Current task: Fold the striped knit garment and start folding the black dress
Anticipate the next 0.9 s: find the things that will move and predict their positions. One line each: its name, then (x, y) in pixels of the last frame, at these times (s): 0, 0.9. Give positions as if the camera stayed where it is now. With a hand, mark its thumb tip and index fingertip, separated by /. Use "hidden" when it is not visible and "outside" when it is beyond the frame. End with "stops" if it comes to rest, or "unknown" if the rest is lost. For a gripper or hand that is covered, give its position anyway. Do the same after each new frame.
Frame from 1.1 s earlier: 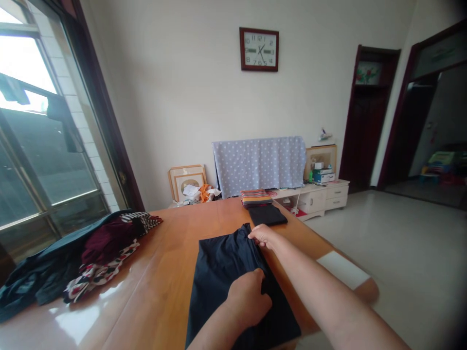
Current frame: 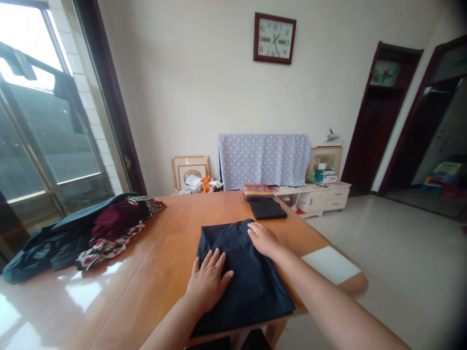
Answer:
black dress: (241, 272) (233, 261)
left hand: (232, 270)/(226, 255) (211, 231)/(213, 228)
right hand: (250, 232)/(248, 227) (252, 218)/(251, 221)

